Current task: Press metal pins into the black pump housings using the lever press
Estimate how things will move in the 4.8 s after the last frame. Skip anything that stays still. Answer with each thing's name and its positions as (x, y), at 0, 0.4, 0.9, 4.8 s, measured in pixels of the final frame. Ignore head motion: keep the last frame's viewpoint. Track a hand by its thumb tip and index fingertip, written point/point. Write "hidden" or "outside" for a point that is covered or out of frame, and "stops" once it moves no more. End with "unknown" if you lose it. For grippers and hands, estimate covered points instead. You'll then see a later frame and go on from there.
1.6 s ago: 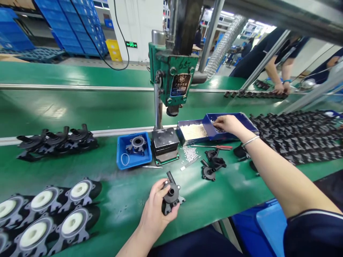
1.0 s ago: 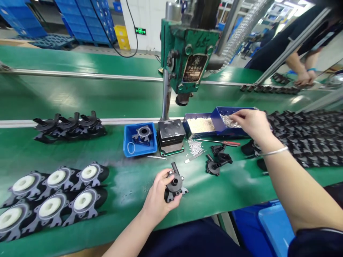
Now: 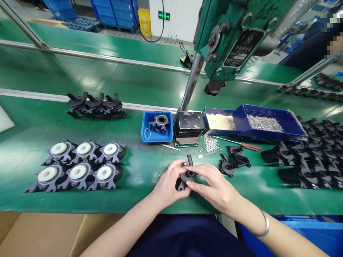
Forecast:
right hand: (198, 188)/(187, 182) (202, 191)/(190, 184) (205, 184)/(200, 175) (325, 104)/(317, 107)

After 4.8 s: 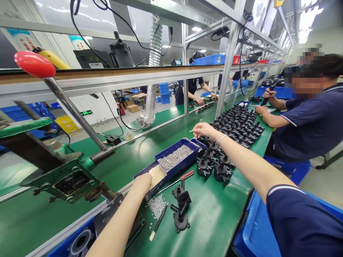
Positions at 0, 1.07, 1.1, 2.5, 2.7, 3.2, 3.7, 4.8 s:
black pump cover with spout: (184, 199) (184, 199) (184, 199) (184, 199) (164, 250) outside outside outside
thin white-tipped rod: (192, 131) outside outside (184, 210) outside outside outside outside
small cream washer: hidden outside outside (182, 212) outside outside outside hidden
right hand: (190, 131)/(191, 132) outside outside (187, 213)/(185, 215) outside outside outside outside

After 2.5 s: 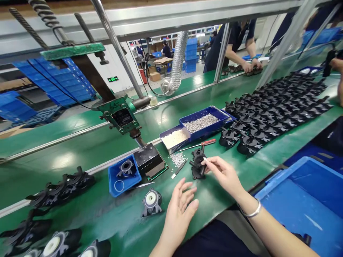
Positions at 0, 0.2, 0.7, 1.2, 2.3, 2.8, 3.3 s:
black pump housing with white impeller: (152, 202) (152, 202) (152, 202) (152, 202) (152, 202) (167, 197) (162, 198)
black pump cover with spout: (199, 161) (182, 184) (167, 193) (164, 196) (190, 203) (172, 179) (171, 193)
thin white-tipped rod: (204, 162) (191, 193) (172, 194) (166, 197) (185, 221) hidden hidden
small cream washer: (202, 163) (190, 194) (169, 193) (163, 197) hidden hidden hidden
left hand: (194, 198)/(187, 180) (181, 190)/(178, 174) (165, 200)/(160, 180) (163, 203)/(157, 183) (166, 230)/(160, 196) (176, 207)/(160, 180) (176, 207)/(156, 181)
right hand: (207, 165)/(204, 166) (195, 195)/(191, 197) (179, 196)/(175, 198) (176, 202)/(170, 201) (185, 200)/(180, 201) (165, 180)/(170, 178) (162, 195)/(162, 190)

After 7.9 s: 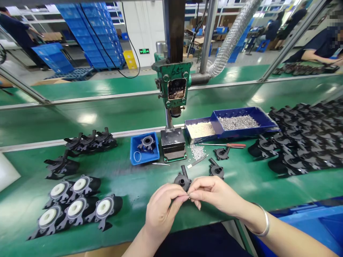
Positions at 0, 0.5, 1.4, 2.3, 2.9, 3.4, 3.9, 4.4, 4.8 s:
left hand: (181, 195)/(184, 196) (171, 186)/(175, 186) (173, 191)/(172, 176) (172, 188)/(175, 180) (172, 193)/(174, 182) (168, 189)/(170, 179) (194, 179)/(194, 176) (178, 167)/(178, 168) (180, 173)/(183, 175)
right hand: (190, 194)/(191, 198) (194, 180)/(185, 176) (196, 188)/(187, 177) (198, 189)/(190, 180) (227, 128)/(224, 121) (233, 116)/(232, 119) (202, 179)/(199, 176) (224, 121)/(225, 122) (228, 125)/(232, 126)

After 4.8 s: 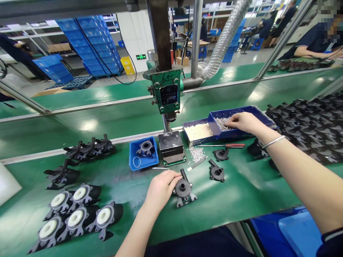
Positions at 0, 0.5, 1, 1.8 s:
left hand: (179, 177)/(182, 178) (190, 214)/(183, 179) (187, 205)/(185, 182) (188, 206)/(184, 182)
right hand: (225, 125)/(229, 126) (212, 150)/(212, 149) (190, 201)/(187, 202) (200, 204)/(186, 200)

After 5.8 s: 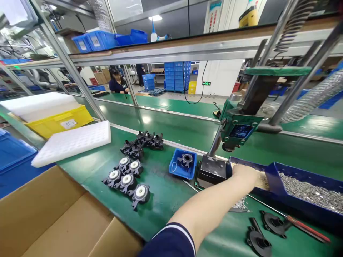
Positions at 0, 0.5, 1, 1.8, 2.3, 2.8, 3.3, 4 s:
black pump cover with spout: (260, 243) (260, 243) (260, 243) (260, 243) (260, 243) (260, 243) (260, 243) (208, 243)
thin white-tipped rod: hidden hidden (273, 195) (225, 223) (221, 221) (218, 218) (240, 228) (237, 231)
small cream washer: hidden hidden hidden (219, 219) (216, 215) (216, 212) (238, 226) (237, 230)

